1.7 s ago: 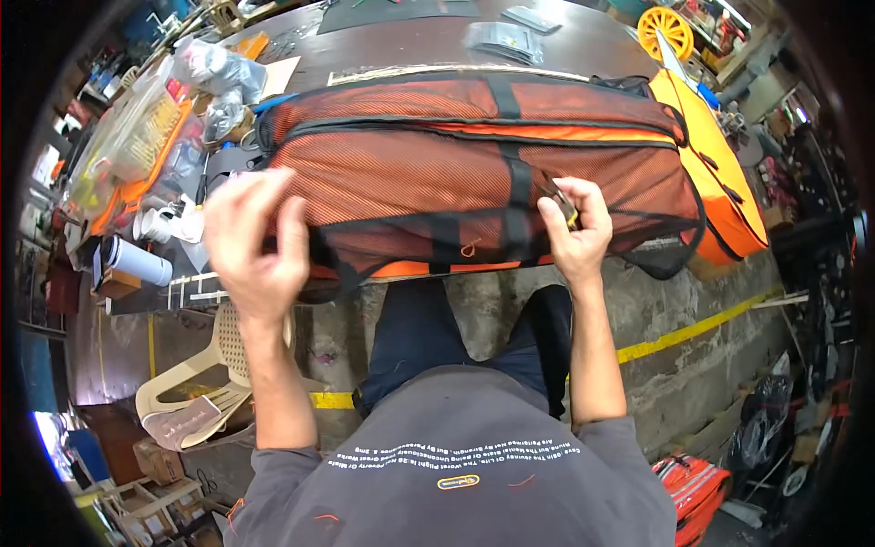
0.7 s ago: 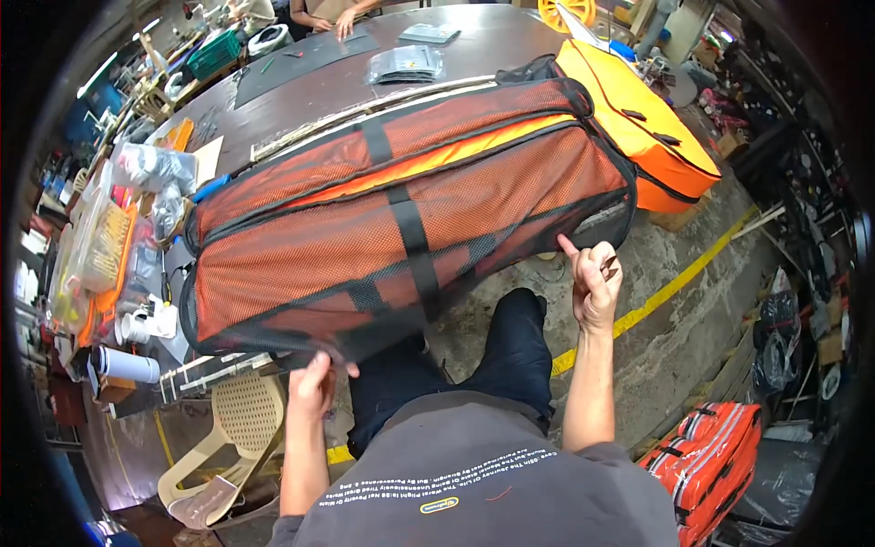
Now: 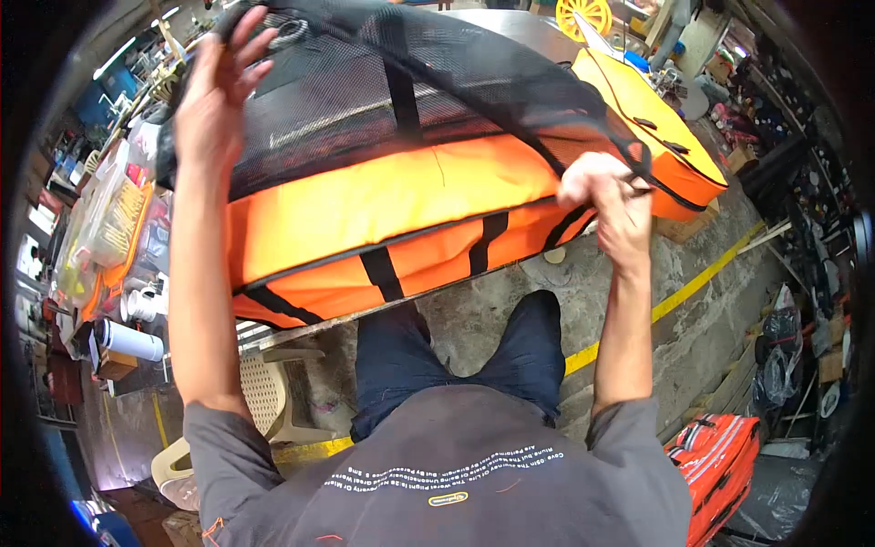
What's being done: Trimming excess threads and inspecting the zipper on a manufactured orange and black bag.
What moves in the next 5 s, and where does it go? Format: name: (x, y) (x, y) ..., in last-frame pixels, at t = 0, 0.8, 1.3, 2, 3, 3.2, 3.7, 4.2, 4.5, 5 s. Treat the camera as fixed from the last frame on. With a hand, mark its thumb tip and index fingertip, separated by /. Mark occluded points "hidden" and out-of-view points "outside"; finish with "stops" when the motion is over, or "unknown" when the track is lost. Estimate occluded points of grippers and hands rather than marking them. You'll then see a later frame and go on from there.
long orange bag with black mesh flaps: (424, 198) (411, 203) (418, 203) (413, 201) (366, 209) (396, 186) (393, 194) stops
small thread snips: (632, 189) (485, 91) (475, 142) (480, 130) (590, 159) (575, 117) (395, 258) (325, 318) (320, 319) (318, 316)
left hand: (209, 52)/(240, 29) (436, 182)/(423, 182) (434, 181)/(414, 182) (433, 222)/(430, 231) (217, 302)/(218, 289) (254, 281)/(253, 270) (285, 305)/(290, 301) (293, 305)/(299, 304) stops
right hand: (586, 178)/(565, 193) (473, 111)/(485, 90) (471, 148)/(472, 126) (478, 148)/(484, 114) (566, 138)/(576, 138) (564, 103)/(575, 95) (395, 265)/(400, 244) (325, 324)/(328, 317) (326, 325)/(330, 322) (321, 321)/(332, 323)

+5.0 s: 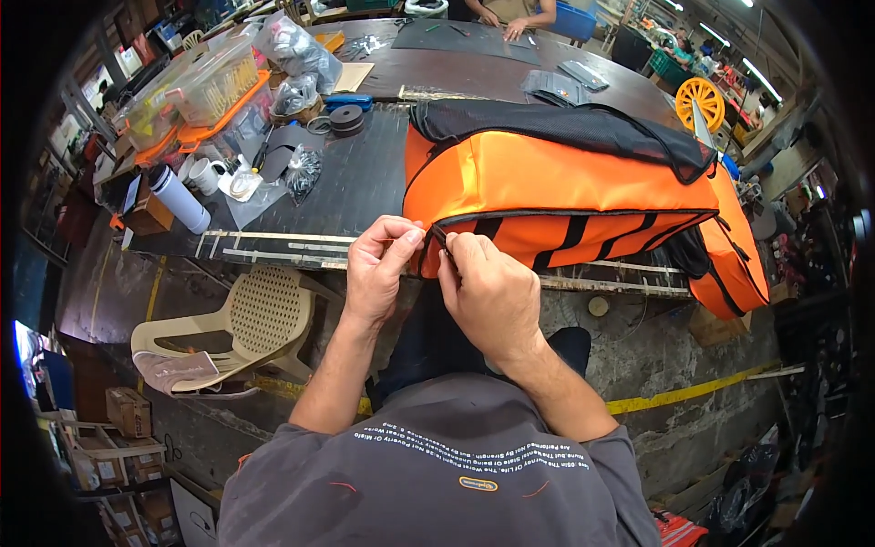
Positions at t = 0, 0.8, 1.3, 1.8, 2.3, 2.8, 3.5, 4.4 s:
long orange bag with black mesh flaps: (550, 185) (553, 183) (563, 192) (576, 193) (623, 184) (569, 201) (558, 212) (575, 215)
small thread snips: (446, 249) (533, 241) (662, 278) (663, 279) (709, 307) (669, 280) (653, 290) (638, 292)
left hand: (413, 232)/(417, 233) (425, 266)/(414, 268) (420, 94)/(396, 111) (434, 87)/(421, 81) (438, 280)/(479, 300) (452, 277)/(481, 287) (556, 157)/(554, 151) (543, 181)/(543, 177)
right hand: (445, 255)/(458, 261) (521, 246)/(541, 227) (652, 262)/(657, 269) (661, 272)/(661, 278) (703, 287)/(691, 294) (644, 281)/(658, 283) (635, 288)/(642, 294) (630, 296)/(636, 294)

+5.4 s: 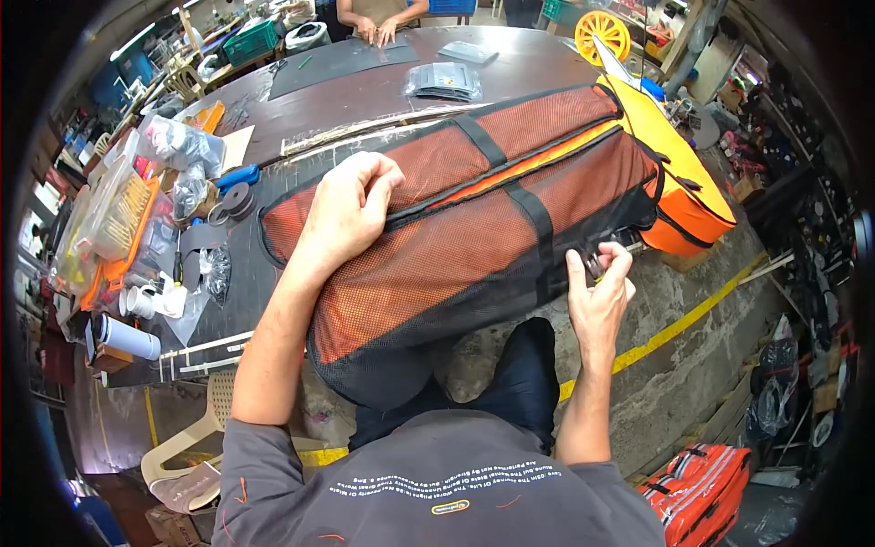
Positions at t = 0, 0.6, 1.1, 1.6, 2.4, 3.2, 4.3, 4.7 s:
long orange bag with black mesh flaps: (458, 226) (465, 217) (464, 217) (461, 218) (463, 218) (410, 228) stops
small thread snips: (592, 264) (510, 251) (495, 252) (491, 250) (567, 201) (501, 183) (522, 125) (528, 121)
left hand: (397, 178)/(391, 176) (404, 191)/(400, 186) (410, 188)/(411, 178) (378, 161)/(393, 147) (400, 179)/(390, 172) (256, 195)/(249, 212) (452, 147)/(455, 138) (463, 164)/(462, 159)
right hand: (573, 257)/(598, 249) (490, 249)/(512, 233) (477, 254)/(495, 237) (474, 252)/(493, 236) (546, 200)/(560, 195) (491, 188)/(490, 172) (512, 139)/(516, 130) (512, 135)/(523, 142)

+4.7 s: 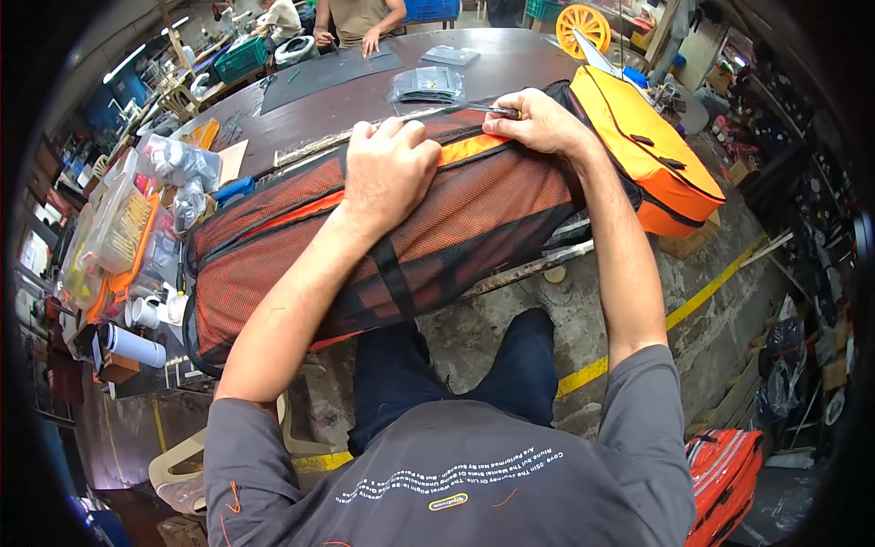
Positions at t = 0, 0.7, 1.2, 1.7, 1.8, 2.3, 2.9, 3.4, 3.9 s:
long orange bag with black mesh flaps: (396, 222) (402, 231) (413, 226) (394, 221) (390, 222) (392, 231) (356, 223) (372, 229) (345, 236)
small thread snips: (498, 112) (568, 103) (568, 129) (601, 143) (607, 144) (597, 105) (614, 76) (610, 75) (611, 84)
left hand: (434, 157)/(433, 152) (471, 157)/(452, 170) (487, 133)/(478, 130) (158, 224)/(182, 237) (161, 221)/(169, 232) (212, 195)/(214, 201) (147, 193)/(142, 187) (250, 204)/(257, 191) (204, 161)/(216, 181)
right hand: (483, 128)/(495, 133) (530, 106)/(557, 90) (528, 137)/(555, 119) (581, 141)/(584, 155) (593, 139)/(594, 160) (571, 95)/(578, 117) (586, 62)/(587, 62) (572, 72)/(574, 71) (574, 78)/(581, 84)

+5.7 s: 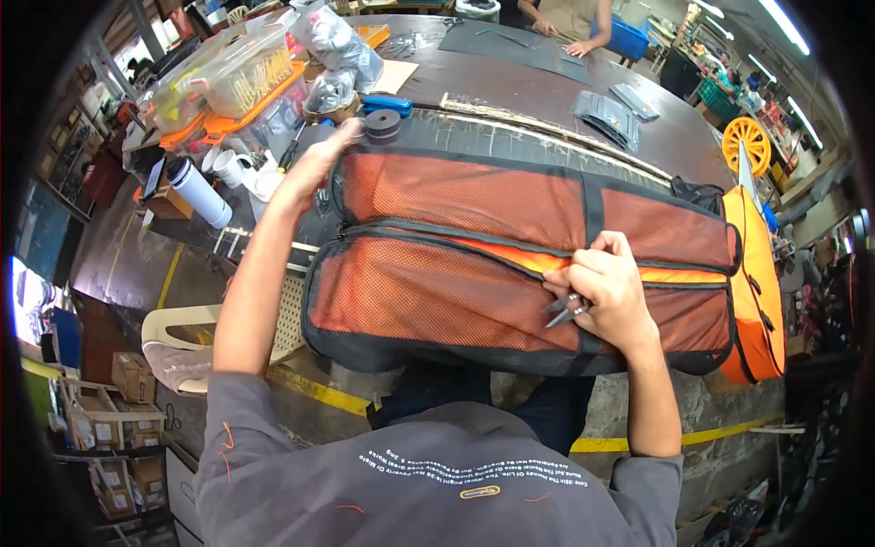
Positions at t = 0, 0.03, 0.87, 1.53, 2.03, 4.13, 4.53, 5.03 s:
long orange bag with black mesh flaps: (520, 260) (518, 262) (531, 266) (526, 259) (609, 287) (624, 295) (589, 272) (560, 284)
small thread snips: (567, 310) (568, 310) (764, 291) (698, 237) hidden hidden hidden hidden
left hand: (350, 131)/(358, 141) (364, 131)/(370, 138) (318, 408)/(354, 424) (253, 423)/(317, 406) (120, 433)/(89, 213) (551, 431)/(618, 140) (495, 319)/(535, 282) (516, 309)/(532, 295)
right hand: (554, 286)/(562, 283) (555, 286)/(561, 282) (786, 274)/(787, 254) (696, 248)/(696, 247) (666, 413)/(668, 410) (741, 398)/(740, 380) (694, 371)/(687, 378) (717, 373)/(705, 380)

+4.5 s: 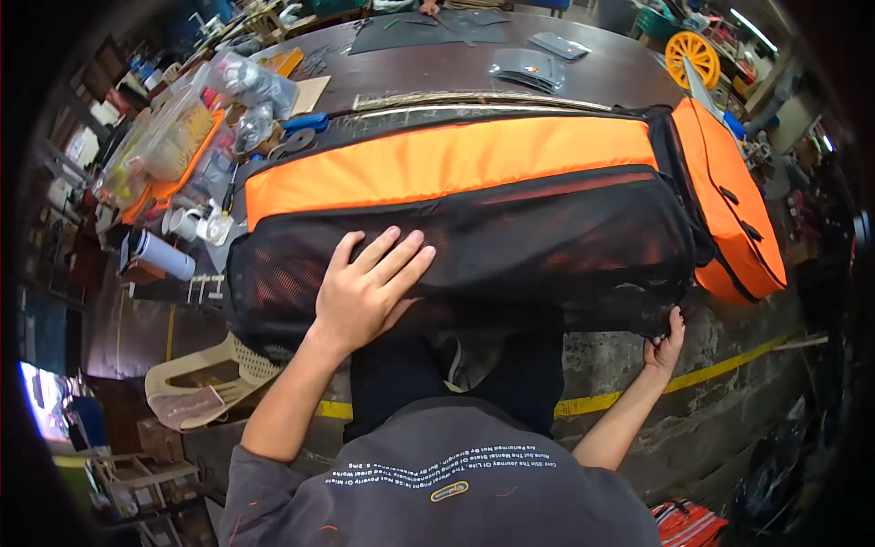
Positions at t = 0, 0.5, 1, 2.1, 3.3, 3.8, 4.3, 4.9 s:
long orange bag with black mesh flaps: (458, 226) (398, 248) (360, 265) (437, 250) (442, 247) (432, 248) stops
left hand: (410, 298)/(432, 252) (423, 284)/(430, 266) (429, 305)/(434, 272) (428, 329)/(435, 306) unknown
right hand: (677, 304)/(672, 313) (705, 301)/(692, 311) (766, 315)/(743, 301) (488, 150)/(487, 141) (489, 149)/(490, 138) (491, 148)/(492, 137) (490, 147)/(492, 136) (483, 132)/(475, 125)

